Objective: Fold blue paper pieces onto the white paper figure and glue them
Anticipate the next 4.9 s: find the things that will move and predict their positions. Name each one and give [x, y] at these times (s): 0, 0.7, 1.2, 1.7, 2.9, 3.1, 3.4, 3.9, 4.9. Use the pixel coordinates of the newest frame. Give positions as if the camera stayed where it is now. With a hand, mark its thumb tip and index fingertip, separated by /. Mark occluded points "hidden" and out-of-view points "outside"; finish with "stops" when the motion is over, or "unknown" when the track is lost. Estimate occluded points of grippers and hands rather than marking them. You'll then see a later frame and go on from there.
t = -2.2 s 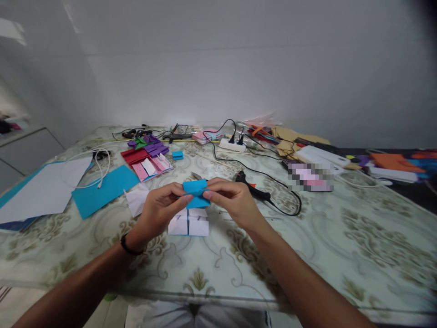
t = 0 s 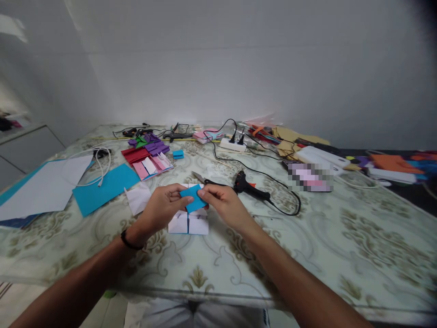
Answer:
small folded blue paper piece: [193, 198] [194, 194] [193, 193] [193, 198] [196, 196] [195, 197] [196, 208] [196, 210] [197, 205]
left hand: [198, 199]/[194, 196] [200, 202]/[196, 203] [197, 196]/[188, 206] [197, 204]/[191, 209] [194, 199]/[191, 184] [191, 195]/[192, 194] [196, 201]/[195, 205] [197, 201]/[196, 206] [192, 199]/[192, 201]
right hand: [194, 191]/[204, 205] [192, 197]/[197, 204] [195, 192]/[204, 205] [194, 204]/[198, 208] [199, 193]/[199, 192] [199, 193]/[199, 192] [199, 200]/[198, 202] [201, 204]/[201, 205] [205, 199]/[204, 198]

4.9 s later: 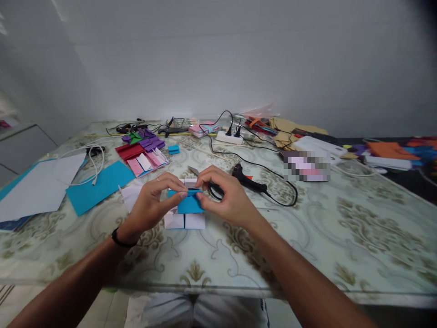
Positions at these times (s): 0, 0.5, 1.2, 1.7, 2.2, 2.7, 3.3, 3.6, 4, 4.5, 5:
small folded blue paper piece: [191, 200] [189, 209] [195, 192] [187, 192] [190, 191] [200, 194] [195, 192] [189, 190] [189, 183] stops
left hand: [186, 194]/[186, 197] [187, 201]/[187, 204] [178, 184]/[177, 180] [184, 189]/[176, 191] [188, 189]/[177, 183] [191, 196]/[187, 205] [190, 198]/[187, 210] [186, 189]/[183, 187] [186, 186]/[183, 176] [186, 190]/[181, 182] [186, 189]/[183, 191]
right hand: [199, 193]/[198, 193] [194, 202]/[195, 205] [204, 185]/[205, 188] [192, 187]/[194, 186] [190, 187]/[196, 178] [189, 189]/[193, 192] [186, 193]/[188, 192] [188, 199]/[191, 198] [190, 187]/[196, 176] [189, 194]/[187, 186] [192, 185]/[190, 189]

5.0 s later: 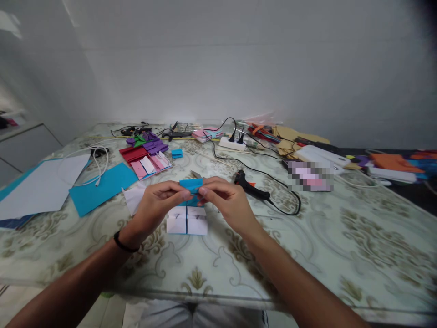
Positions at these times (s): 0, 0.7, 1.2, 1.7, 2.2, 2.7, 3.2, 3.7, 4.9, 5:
small folded blue paper piece: [192, 186] [192, 191] [192, 191] [189, 194] [189, 194] [190, 193] [187, 199] [192, 193] stops
left hand: [191, 194]/[187, 196] [193, 194]/[182, 197] [191, 194]/[178, 194] [196, 200]/[193, 198] [196, 197]/[191, 198] [196, 197]/[191, 196] [196, 207]/[189, 214] [191, 195]/[194, 198] [187, 193]/[189, 183] [185, 193]/[188, 182]
right hand: [197, 190]/[195, 194] [193, 192]/[205, 198] [194, 191]/[208, 187] [190, 195]/[197, 200] [192, 191]/[200, 207] [193, 193]/[201, 209] [191, 199]/[200, 213] [197, 194]/[202, 210] [193, 197]/[196, 202] [193, 199]/[196, 186]

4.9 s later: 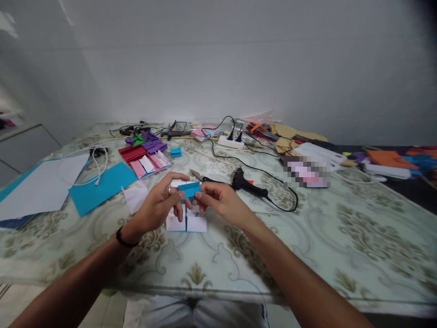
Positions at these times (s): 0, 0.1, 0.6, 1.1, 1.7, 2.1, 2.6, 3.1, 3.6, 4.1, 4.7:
small folded blue paper piece: [189, 190] [189, 190] [189, 189] [191, 193] [198, 196] [196, 199] [192, 203] [185, 200] [182, 196] [194, 198] [194, 196]
left hand: [186, 191]/[188, 181] [185, 191]/[187, 180] [194, 200]/[191, 185] [193, 194]/[193, 188] [197, 200]/[188, 203] [197, 202]/[194, 214] [194, 197]/[187, 215] [188, 189]/[182, 205] [188, 185]/[179, 184] [195, 193]/[192, 193] [190, 193]/[187, 190]
right hand: [192, 195]/[196, 200] [193, 197]/[196, 185] [192, 197]/[192, 192] [194, 191]/[196, 186] [192, 191]/[195, 189] [194, 190]/[195, 200] [192, 192]/[197, 206] [205, 179]/[205, 189] [203, 188]/[200, 179] [197, 196]/[201, 194] [198, 196]/[192, 182]

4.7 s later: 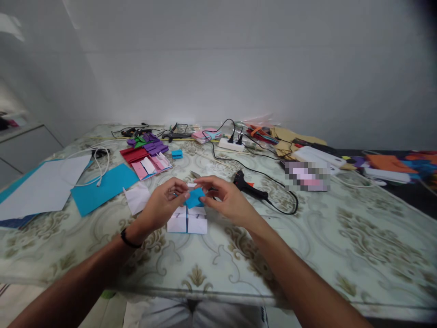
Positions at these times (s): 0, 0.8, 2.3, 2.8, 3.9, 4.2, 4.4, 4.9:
black hot glue gun: [247, 186] [247, 186] [256, 173] [224, 200] [222, 201] [222, 201] [225, 198] [227, 197]
right hand: [199, 198]/[192, 184] [198, 194]/[195, 191] [244, 174]/[245, 182] [214, 211]/[213, 207] [211, 211]/[215, 213] [212, 209]/[221, 213] [212, 206]/[223, 210] [214, 202]/[226, 208]

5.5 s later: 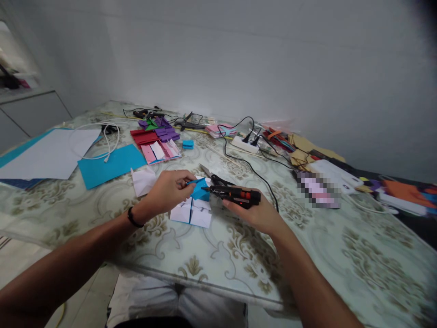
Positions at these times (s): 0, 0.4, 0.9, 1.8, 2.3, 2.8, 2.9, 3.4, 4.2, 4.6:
small folded blue paper piece: [199, 189] [200, 188] [198, 188] [214, 202] [212, 205] [208, 209] [208, 209] [206, 203] [210, 204] [214, 194]
black hot glue gun: [238, 197] [250, 194] [272, 185] [256, 189] stops
left hand: [194, 186]/[197, 186] [194, 185]/[196, 186] [196, 187]/[204, 186] [208, 196]/[209, 209] [210, 205]/[214, 201] [207, 207]/[210, 205] [206, 206]/[210, 205] [203, 201]/[210, 197] [202, 202]/[209, 206] [207, 205]/[205, 194]
right hand: [220, 203]/[227, 205] [230, 196]/[236, 198] [261, 188]/[271, 192] [219, 205]/[214, 194] [216, 211]/[215, 206] [210, 206]/[215, 210] [210, 206]/[214, 210] [215, 206]/[217, 211] [211, 218]/[207, 191] [210, 211]/[219, 192]

